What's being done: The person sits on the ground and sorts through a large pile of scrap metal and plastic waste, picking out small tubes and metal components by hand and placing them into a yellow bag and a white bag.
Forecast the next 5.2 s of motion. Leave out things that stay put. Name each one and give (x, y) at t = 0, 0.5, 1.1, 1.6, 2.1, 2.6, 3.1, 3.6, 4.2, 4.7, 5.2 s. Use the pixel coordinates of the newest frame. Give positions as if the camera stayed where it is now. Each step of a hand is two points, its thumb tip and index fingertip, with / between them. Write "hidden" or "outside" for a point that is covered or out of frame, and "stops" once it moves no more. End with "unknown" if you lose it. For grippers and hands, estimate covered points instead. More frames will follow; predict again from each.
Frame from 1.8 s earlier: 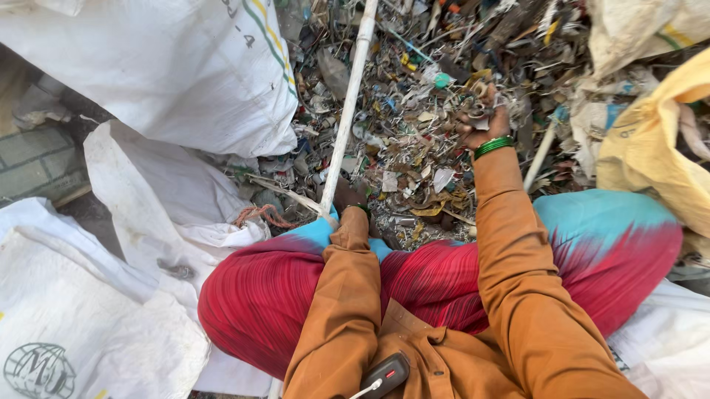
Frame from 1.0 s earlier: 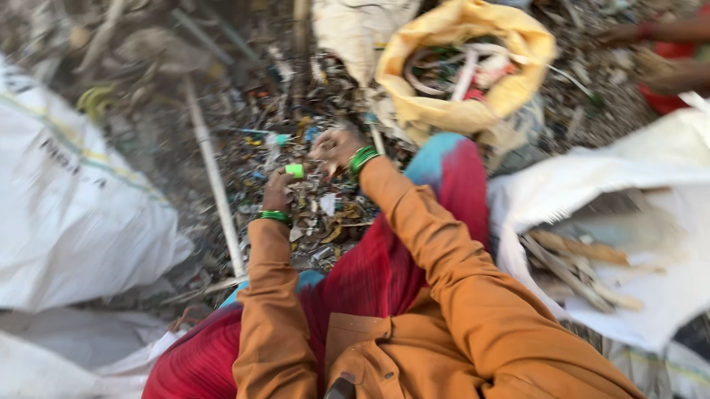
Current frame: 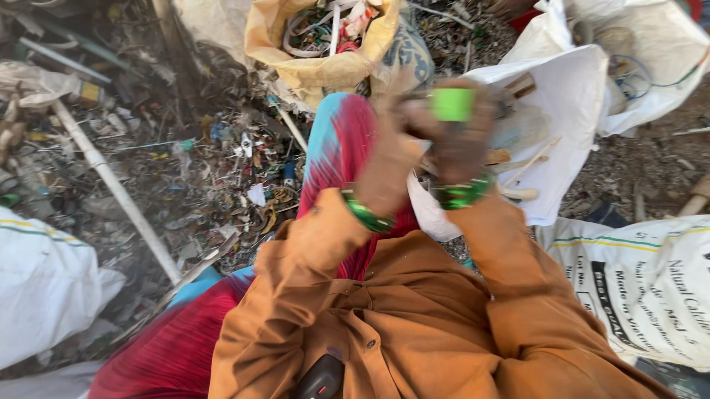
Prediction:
short off-white pipe: (292, 127) (292, 127) (292, 127) (302, 144) (224, 148) (225, 243) (273, 158) (258, 209) (243, 194) (221, 215) (235, 227)
left hand: (417, 126)/(393, 76) (323, 183)/(309, 151) (214, 243)/(189, 220) (214, 236)/(195, 211) (187, 235)/(167, 217) (171, 237)/(146, 225) (181, 234)/(157, 226) (189, 237)/(172, 231) (195, 235)/(165, 216) (200, 228)/(183, 224) (200, 227)/(183, 225)
right hand: (417, 110)/(439, 94) (455, 178)/(460, 134) (281, 162)/(269, 141) (302, 169)/(308, 152) (237, 149)/(231, 144) (227, 244)/(229, 244) (283, 156)/(280, 156) (275, 190)/(276, 191) (251, 185)/(251, 187) (246, 205)/(246, 202) (262, 218)/(253, 215)

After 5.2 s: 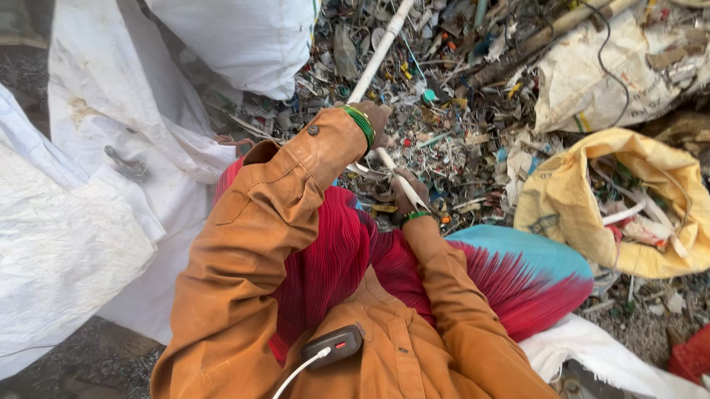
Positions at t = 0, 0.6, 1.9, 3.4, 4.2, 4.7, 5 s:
short off-white pipe: (401, 180) (467, 144) (444, 147) stops
left hand: (385, 144)/(377, 124) (389, 155)/(386, 121) (391, 154)/(392, 117) (387, 147)/(388, 113) (377, 141)/(378, 110) (372, 133)/(373, 101) (362, 139)/(358, 116)
right hand: (397, 181)/(396, 171) (426, 175)/(422, 172) (391, 135)/(392, 120) (435, 126)/(436, 132) (420, 136)/(413, 142) (386, 200)/(382, 199) (409, 186)/(412, 188)

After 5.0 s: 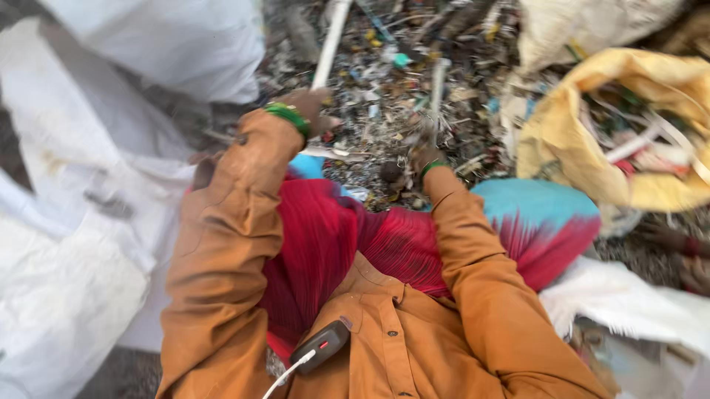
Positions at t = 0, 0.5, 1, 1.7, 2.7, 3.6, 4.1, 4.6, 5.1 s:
short off-white pipe: (436, 100) (436, 100) (436, 100) (436, 100) (375, 87) (381, 14) (418, 53) (394, 78) (389, 12)
pipe piece with red fitting: hidden (480, 146) (602, 354) hidden hidden hidden hidden hidden hidden
left hand: (337, 123)/(327, 99) (377, 146)/(380, 117) (402, 133)/(416, 92) (347, 139)/(339, 101) (355, 156)/(356, 114) (356, 163)/(358, 118) (359, 162)/(363, 120) (353, 160)/(355, 124) (359, 167)/(360, 128)
right hand: (404, 152)/(408, 153) (501, 123)/(481, 132) outside (449, 179)/(450, 168) (370, 102)/(370, 90) (381, 13)/(380, 21) (418, 61)/(415, 65) (395, 74)/(388, 89) (388, 15)/(385, 14)

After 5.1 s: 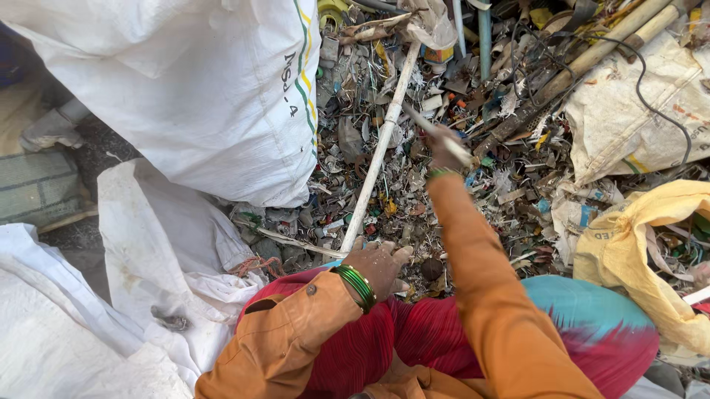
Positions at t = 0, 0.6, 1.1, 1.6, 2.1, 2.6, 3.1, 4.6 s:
short off-white pipe: (437, 134) (454, 218) (435, 177) (424, 135) (482, 236) (490, 167) stops
left hand: (405, 290)/(407, 247) (406, 286)/(408, 243) (396, 271)/(395, 237) (393, 260)/(391, 227) (376, 251)/(369, 221) (390, 245)/(391, 227) (401, 255)/(402, 231) (437, 235)/(432, 231)
right hand: (436, 131)/(433, 128) (462, 206)/(459, 201) (432, 170)/(432, 168) (425, 124)/(422, 127) (474, 227)/(474, 226) (468, 217)/(465, 203) (473, 257)/(462, 239) (415, 171)/(407, 163)

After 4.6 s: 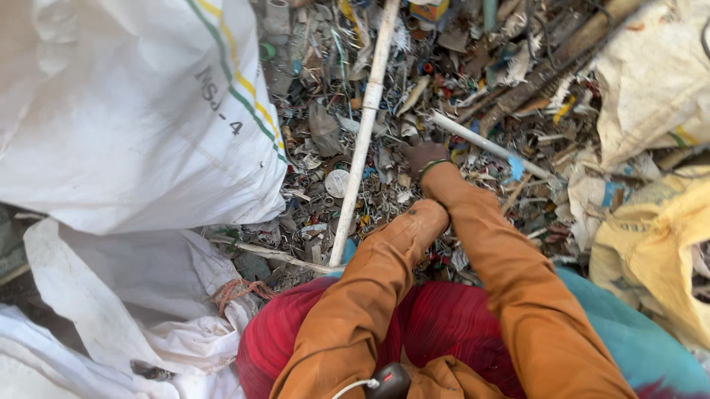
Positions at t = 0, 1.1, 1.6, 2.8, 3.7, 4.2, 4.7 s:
handful of cream plastic pieces: hidden (516, 258) outside hidden hidden hidden hidden
left hand: (442, 224)/(437, 218) (508, 228)/(494, 218) outside (381, 260)/(378, 247) (364, 199)/(345, 182) (403, 216)/(400, 212) (380, 175)/(374, 155)
right hand: (412, 159)/(402, 149) (511, 248)/(510, 239) outside (448, 262)/(442, 248) (411, 197)/(402, 184) (449, 191)/(447, 187) (389, 179)/(401, 156)

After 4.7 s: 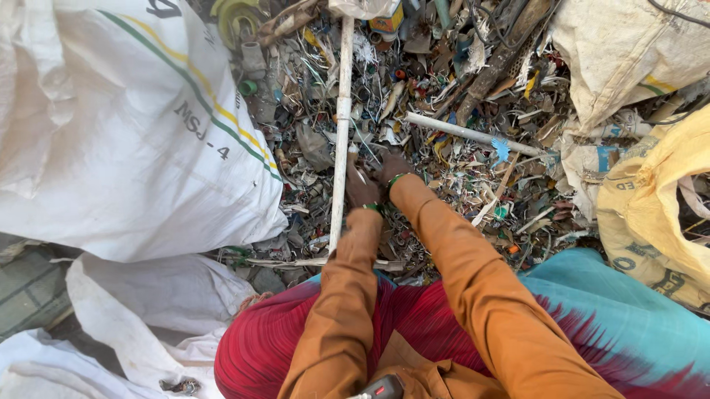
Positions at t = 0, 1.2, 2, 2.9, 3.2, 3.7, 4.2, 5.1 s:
handful of white and tan fittings: hidden hidden (440, 228) (485, 194) (479, 230) (488, 270) outside hidden
left hand: (362, 173)/(352, 154) (369, 236)/(358, 228) (366, 226)/(362, 216) (414, 222)/(410, 209) (427, 213)/(427, 197) (478, 258)/(485, 276) outside (342, 217)/(329, 200)
right hand: (374, 176)/(382, 152) (442, 192)/(432, 176) (427, 230)/(429, 222) (492, 198)/(490, 197) (489, 230)/(485, 226) (483, 268)/(471, 269) outside outside/(581, 391)

